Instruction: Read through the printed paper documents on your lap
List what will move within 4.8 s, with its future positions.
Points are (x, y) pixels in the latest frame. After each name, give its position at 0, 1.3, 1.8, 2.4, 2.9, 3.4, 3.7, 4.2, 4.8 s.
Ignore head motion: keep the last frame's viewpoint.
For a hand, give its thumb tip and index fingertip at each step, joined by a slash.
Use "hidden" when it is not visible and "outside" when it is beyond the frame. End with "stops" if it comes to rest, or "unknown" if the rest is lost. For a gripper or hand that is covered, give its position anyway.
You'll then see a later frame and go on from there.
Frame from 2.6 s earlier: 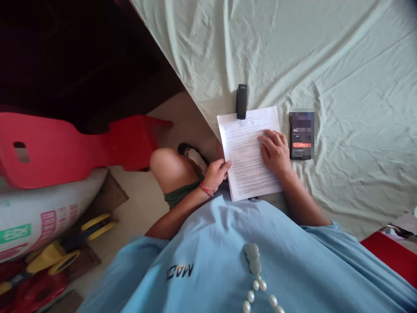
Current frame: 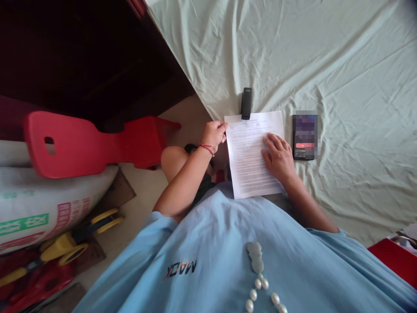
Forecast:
stack of printed white papers: (257, 155) (257, 158) (257, 162) (260, 161) (263, 160) (262, 160) (262, 160) (262, 160) (261, 166)
black stapler: (246, 103) (246, 103) (246, 103) (246, 103) (244, 103) (242, 109) (240, 112) (242, 109) (246, 102)
left hand: (227, 124)/(227, 128) (227, 123)/(232, 115) (226, 128)/(228, 126) (232, 127)/(235, 131) (237, 124)/(238, 127) unknown
right hand: (263, 150)/(261, 138) (255, 116)/(250, 118) (253, 118)/(251, 122) (259, 117)/(256, 122) (248, 102)/(246, 93) (228, 82)/(229, 69) (225, 87)/(226, 84) (224, 87)/(225, 89) (282, 126)/(284, 101)

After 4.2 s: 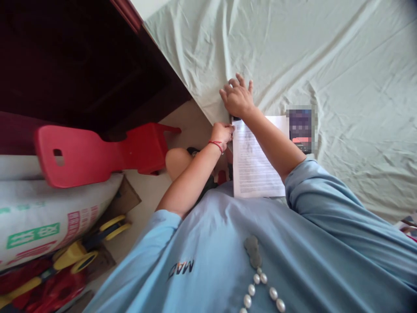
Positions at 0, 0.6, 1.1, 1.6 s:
stack of printed white papers: (261, 157) (259, 162) (244, 147) (241, 142)
left hand: (234, 128)/(235, 129) (231, 139)/(229, 142) (217, 133)/(211, 136) (213, 122)/(206, 127)
right hand: (219, 90)/(220, 91) (274, 122)/(275, 98) (267, 142)/(276, 122) (268, 136)/(266, 132)

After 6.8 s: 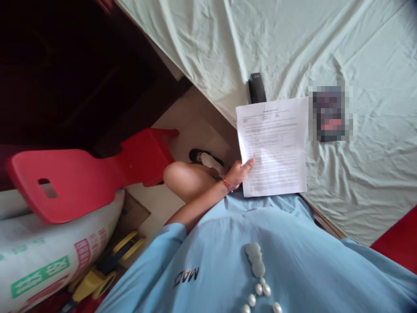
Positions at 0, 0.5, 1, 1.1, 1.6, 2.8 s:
left hand: (256, 159)/(260, 160) (256, 158)/(260, 158) (259, 159)/(262, 159) (261, 159)/(263, 159) (260, 156)/(257, 153) (251, 157)/(246, 167)

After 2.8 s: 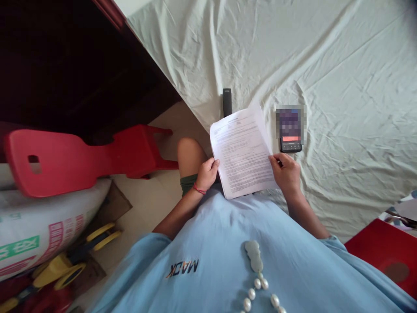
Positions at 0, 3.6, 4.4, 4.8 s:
stack of printed white papers: (244, 153) (242, 140) stops
left hand: (220, 160)/(216, 168) (209, 185)/(204, 179) (210, 183)/(203, 174) (209, 182)/(204, 174)
right hand: (271, 157)/(270, 161) (282, 164)/(279, 160) (275, 167)/(274, 161) (278, 166)/(274, 163)

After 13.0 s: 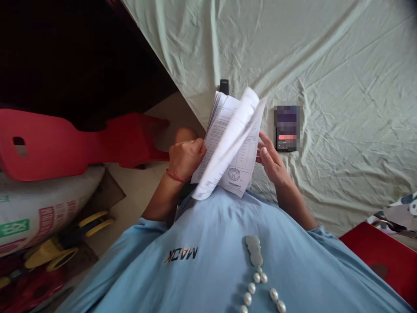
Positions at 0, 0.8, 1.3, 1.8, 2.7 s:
right hand: (261, 148)/(255, 131) (260, 152)/(258, 135) (258, 151)/(256, 146) (259, 153)/(262, 158) (238, 104)/(236, 109)

